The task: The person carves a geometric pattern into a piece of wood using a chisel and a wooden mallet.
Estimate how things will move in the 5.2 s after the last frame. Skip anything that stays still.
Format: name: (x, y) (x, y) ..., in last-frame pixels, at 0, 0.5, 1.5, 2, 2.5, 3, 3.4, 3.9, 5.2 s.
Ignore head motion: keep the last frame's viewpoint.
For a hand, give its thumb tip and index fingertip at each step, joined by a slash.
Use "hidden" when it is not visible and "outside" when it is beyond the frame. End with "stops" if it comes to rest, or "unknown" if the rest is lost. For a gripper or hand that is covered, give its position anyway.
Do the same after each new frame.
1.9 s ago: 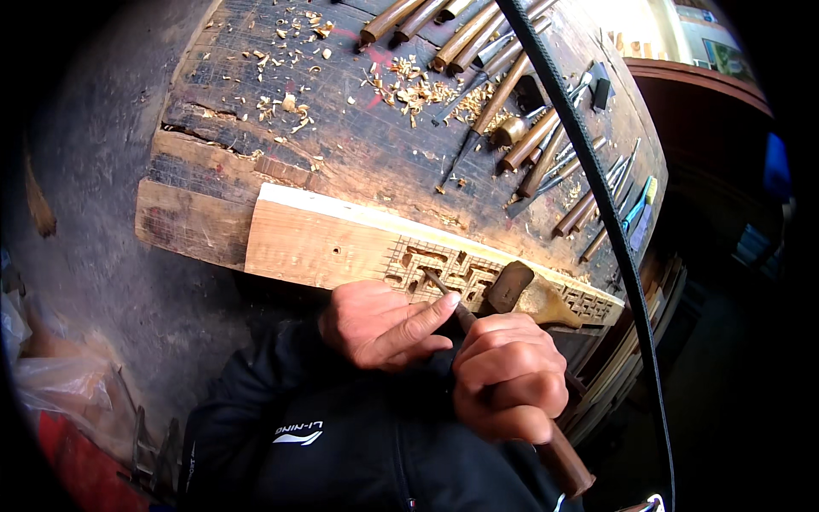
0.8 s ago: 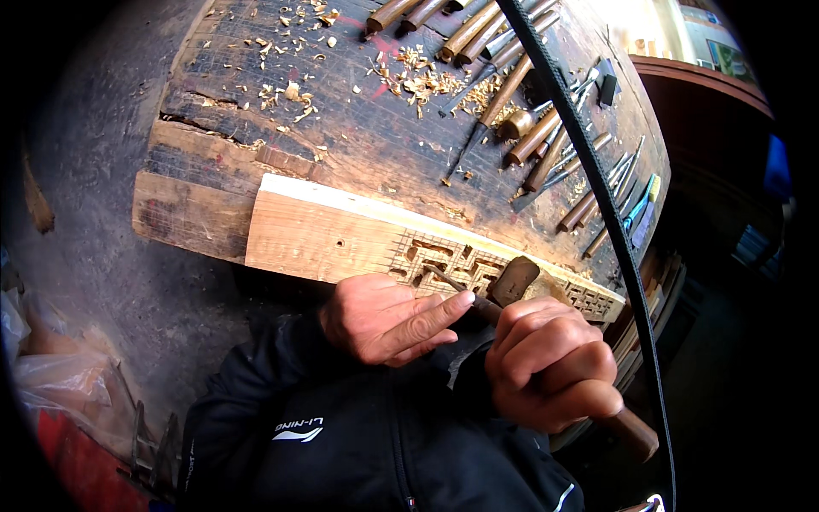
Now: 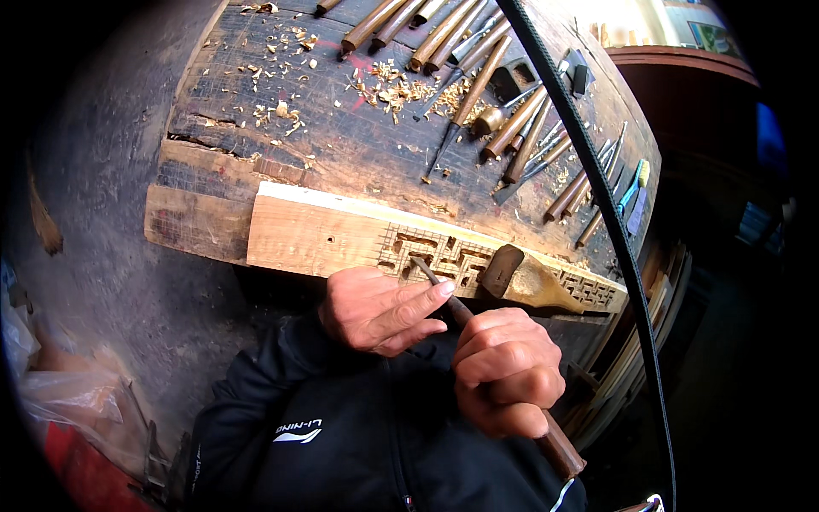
flat chisel with dark wooden handle: (462, 314) (436, 291) (462, 335) (465, 328) (462, 313) (461, 317) (469, 327) (468, 323) (459, 323)
left hand: (436, 321)/(451, 279) (426, 314)/(434, 270) (414, 291)/(445, 277) (422, 288)/(448, 272) (423, 291)/(443, 264) (426, 294)/(453, 275) (432, 303)/(461, 284) (436, 302)/(463, 278) (426, 303)/(454, 282)
right hand: (544, 445)/(488, 389) (465, 418)/(448, 361) (531, 471)/(483, 413) (531, 467)/(486, 409) (553, 428)/(500, 392) (516, 433)/(490, 400) (526, 450)/(494, 410) (524, 449)/(495, 404) (517, 432)/(490, 403)

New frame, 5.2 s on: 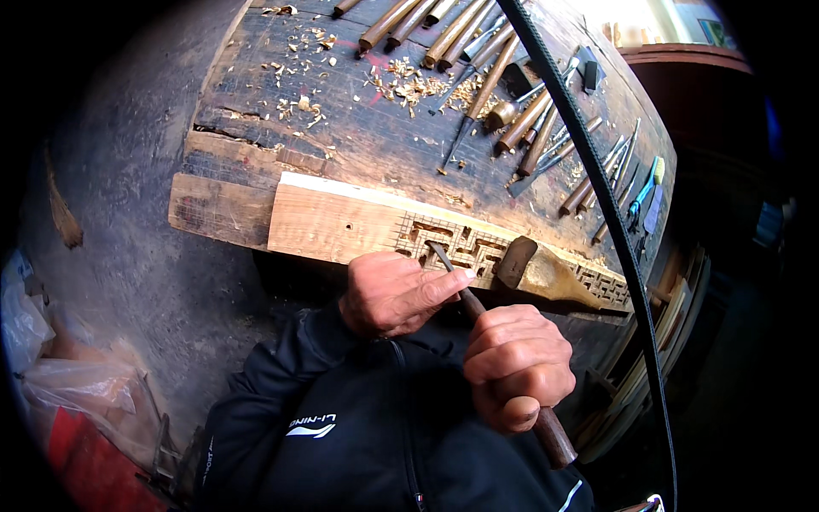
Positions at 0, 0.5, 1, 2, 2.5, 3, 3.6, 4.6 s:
flat chisel with dark wooden handle: (473, 307) (466, 283) (473, 291) (479, 307) (475, 294) (464, 343) (459, 339) (459, 303)
left hand: (443, 292)/(470, 269) (444, 286)/(461, 253) (441, 283)/(463, 264) (444, 288)/(473, 263) (450, 285)/(470, 262) (449, 303)/(463, 287) (443, 298)/(464, 282) (424, 286)/(463, 270)
right hand: (529, 412)/(503, 388) (542, 363)/(505, 357) (488, 401)/(503, 370) (520, 429)/(501, 389) (520, 378)/(502, 367) (450, 451)/(459, 417) (433, 480)/(453, 415) (430, 437)/(468, 407)

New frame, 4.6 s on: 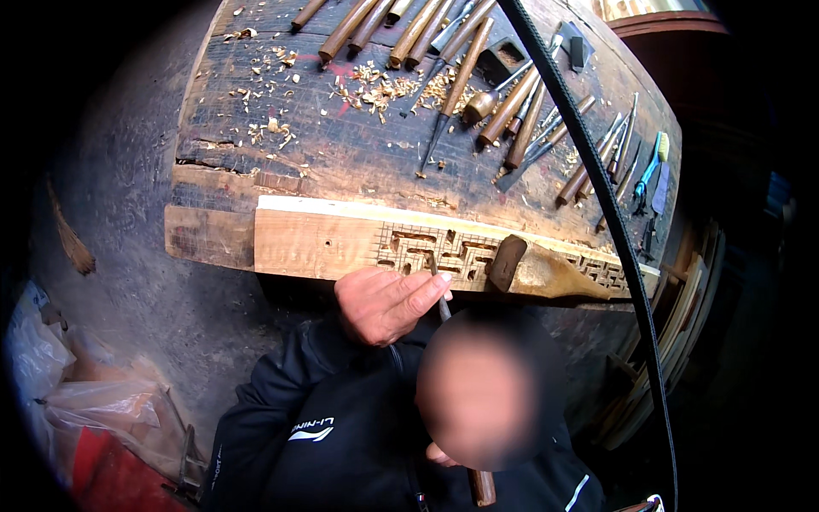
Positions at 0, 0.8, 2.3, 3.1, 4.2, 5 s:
flat chisel with dark wooden handle: (445, 312) (401, 490) (403, 418) (256, 265) (355, 37) (324, 240)
wooden mallet: (539, 271) (539, 271) (539, 271) (539, 271) (528, 248) (533, 235)
left hand: (416, 293)/(450, 277) (425, 305)/(435, 290) (413, 286)/(413, 270) (367, 191)/(371, 180) (444, 109)/(446, 98) (402, 250)/(406, 238)
right hand: (413, 449)/(456, 418) (343, 433)/(397, 421) (357, 371)/(421, 371) (491, 335)/(539, 308) (507, 268)/(555, 227) (511, 247)/(564, 220)

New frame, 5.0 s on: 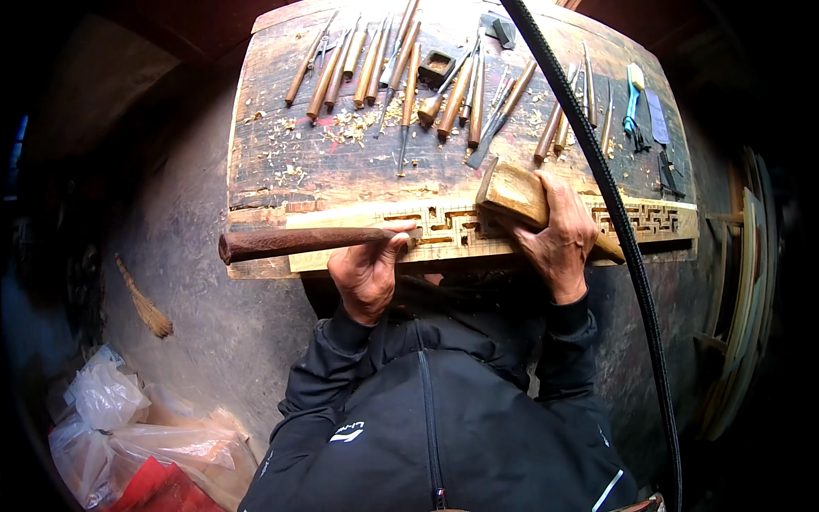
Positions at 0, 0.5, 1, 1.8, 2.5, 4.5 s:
flat chisel with dark wooden handle: (335, 237) (336, 240) (337, 237) (405, 210) (417, 192) (297, 181)
wooden mallet: (530, 201) (528, 200) (529, 198) (490, 179) (577, 154) (525, 183)
left hand: (399, 235)/(400, 224) (406, 234)/(405, 222) (406, 235)/(407, 225) (420, 225)/(415, 223) (423, 223)/(418, 218) (371, 186)/(368, 181)
right hand: (512, 218)/(541, 171) (509, 215)/(541, 172) (508, 215)/(541, 172) (495, 155)/(458, 43) (507, 147)/(533, 12) (523, 185)/(529, 150)

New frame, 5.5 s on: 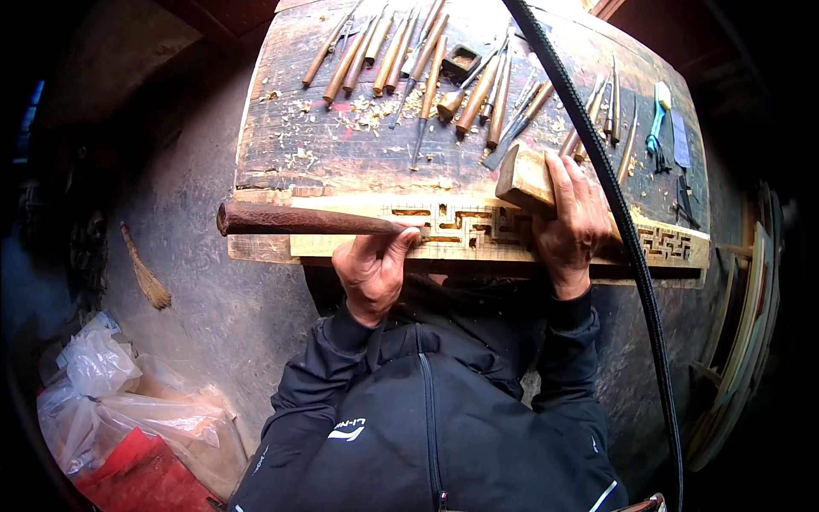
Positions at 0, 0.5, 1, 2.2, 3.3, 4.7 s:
flat chisel with dark wooden handle: (330, 223) (362, 201) (384, 206) hidden (351, 203) (429, 181)
wooden mallet: (540, 187) (538, 182) (505, 220) (482, 237) (474, 197) (451, 140)
left hand: (410, 230)/(403, 221) (415, 226)/(410, 216) (410, 223)/(406, 212) (422, 223)/(416, 227) (415, 218)/(412, 209) (432, 215)/(429, 208)
right hand: (548, 197)/(550, 151) (544, 192)/(546, 137) (526, 183)/(525, 72) (504, 192)/(451, 83) (521, 183)/(467, 88) (480, 108)/(385, 30)

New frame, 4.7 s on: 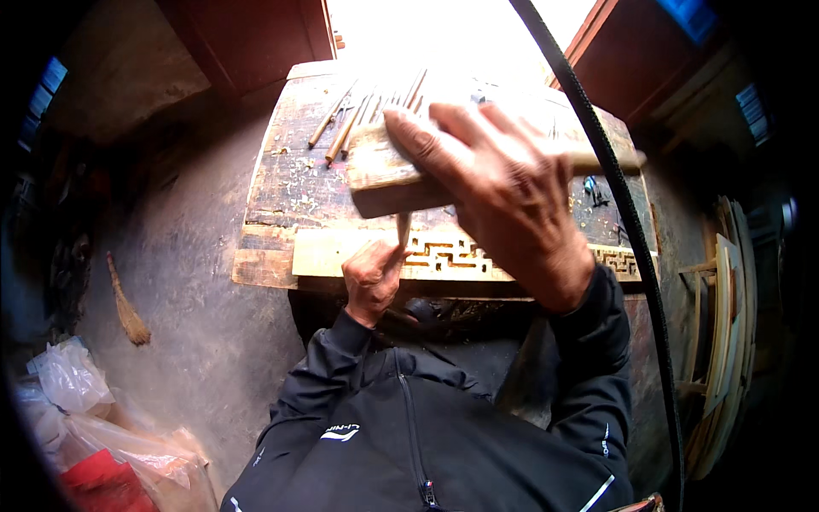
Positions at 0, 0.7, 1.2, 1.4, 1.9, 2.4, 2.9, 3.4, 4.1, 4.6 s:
flat chisel with dark wooden handle: (403, 225) (325, 237) (329, 243) (330, 243) (336, 240) (354, 227) (332, 243) (323, 263) (326, 264) (335, 249)
wooden mallet: (420, 173) (436, 176) (410, 181) (403, 182) (348, 180) (360, 171) (392, 163) (387, 174) (378, 174) (360, 171)
left hand: (405, 252)/(404, 246) (381, 246)/(371, 245) (386, 249)/(376, 243) (383, 249)/(373, 244) (382, 249)/(373, 242) (394, 250)/(385, 242) (386, 249)/(383, 246) (378, 258)/(374, 251) (384, 258)/(377, 255) (391, 254)/(386, 245)
right hand: (436, 157)/(392, 114) (455, 186)/(428, 128) (436, 181)/(396, 122) (429, 183)/(393, 125) (372, 168)/(327, 119) (383, 153)/(362, 128) (435, 148)/(380, 92) (439, 160)/(373, 109) (439, 140)/(383, 105) (397, 152)/(359, 109)

